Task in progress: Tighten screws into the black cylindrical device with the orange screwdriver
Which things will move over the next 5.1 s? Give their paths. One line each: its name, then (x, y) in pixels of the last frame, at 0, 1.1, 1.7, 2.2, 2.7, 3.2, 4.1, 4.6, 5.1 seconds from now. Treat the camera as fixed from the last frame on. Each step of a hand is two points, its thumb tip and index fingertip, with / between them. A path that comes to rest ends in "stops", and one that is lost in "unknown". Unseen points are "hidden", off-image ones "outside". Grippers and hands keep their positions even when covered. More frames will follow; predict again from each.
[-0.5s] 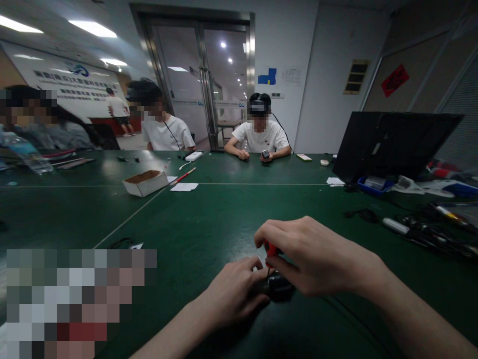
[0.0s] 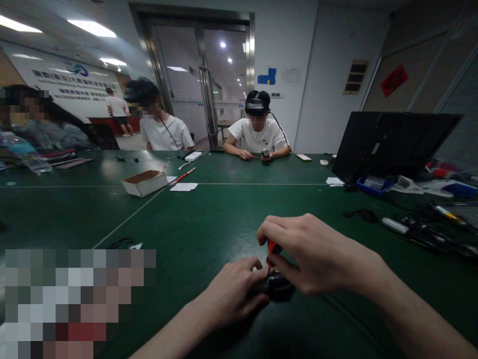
right hand: (274, 258)/(263, 251) (276, 265)/(267, 257) (277, 260)/(270, 253) (270, 256)/(279, 250) (265, 254)/(281, 244) (271, 254)/(273, 246) (281, 261)/(273, 249) (280, 251)/(271, 246) (279, 259)/(273, 249)

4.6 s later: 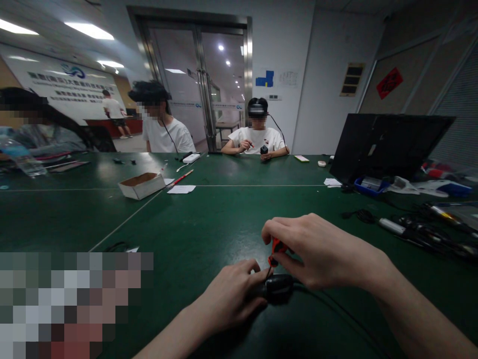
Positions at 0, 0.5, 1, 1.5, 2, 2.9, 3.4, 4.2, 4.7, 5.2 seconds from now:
right hand: (277, 254)/(269, 248) (277, 262)/(270, 252) (272, 257)/(281, 254) (274, 254)/(272, 251) (278, 257)/(270, 253) (275, 254)/(262, 246) (277, 258)/(270, 248) (280, 262)/(273, 253) (272, 256)/(281, 250) (274, 251)/(270, 246)

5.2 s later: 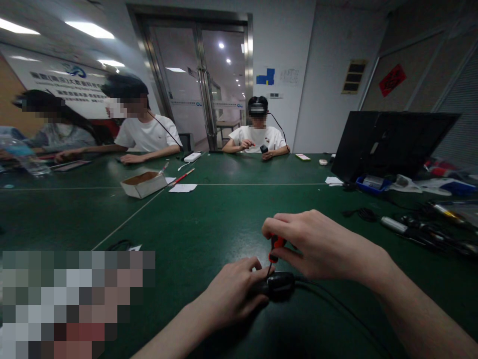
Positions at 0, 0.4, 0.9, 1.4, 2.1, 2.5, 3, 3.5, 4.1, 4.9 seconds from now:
left hand: (260, 300)/(275, 275) (262, 300)/(270, 285) (262, 301)/(274, 281) (262, 300)/(273, 282) (261, 301)/(274, 282) (262, 299)/(274, 278) (261, 300)/(275, 276) (263, 300)/(275, 280) (266, 297)/(275, 276) (266, 297)/(278, 272)
right hand: (275, 248)/(272, 244) (275, 262)/(271, 250) (274, 254)/(282, 250) (279, 254)/(272, 248) (281, 254)/(272, 252) (272, 256)/(279, 249) (274, 251)/(276, 246) (279, 256)/(271, 248) (284, 256)/(273, 245) (276, 253)/(271, 239)

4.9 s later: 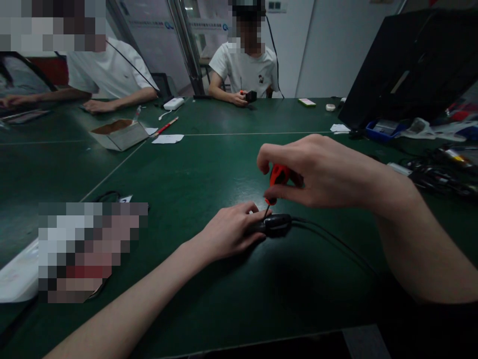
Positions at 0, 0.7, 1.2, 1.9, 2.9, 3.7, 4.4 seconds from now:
orange and black screwdriver: (276, 184) (279, 184) (275, 183) (276, 179) (274, 183) (278, 177) (267, 173)
left hand: (260, 235)/(272, 214) (261, 235)/(272, 215) (261, 235)/(273, 214) (260, 234)/(271, 216) (261, 239)/(270, 227) (263, 236)/(268, 222) (262, 235)/(268, 220)
right hand: (270, 193)/(264, 178) (268, 193)/(276, 183) (272, 190)/(263, 174) (269, 187)/(270, 154) (269, 196)/(275, 155) (268, 189)/(282, 150) (259, 172)/(264, 144)

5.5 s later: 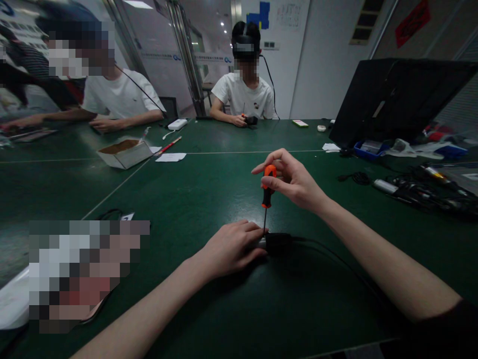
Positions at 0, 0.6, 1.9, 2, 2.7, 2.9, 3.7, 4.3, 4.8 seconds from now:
right hand: (260, 182)/(267, 169) (261, 176)/(272, 167) (263, 168)/(259, 169) (260, 173)/(259, 172) (260, 173)/(256, 171) (263, 171)/(252, 168) (260, 176)/(249, 167) (259, 177)/(260, 167) (260, 173)/(271, 164)

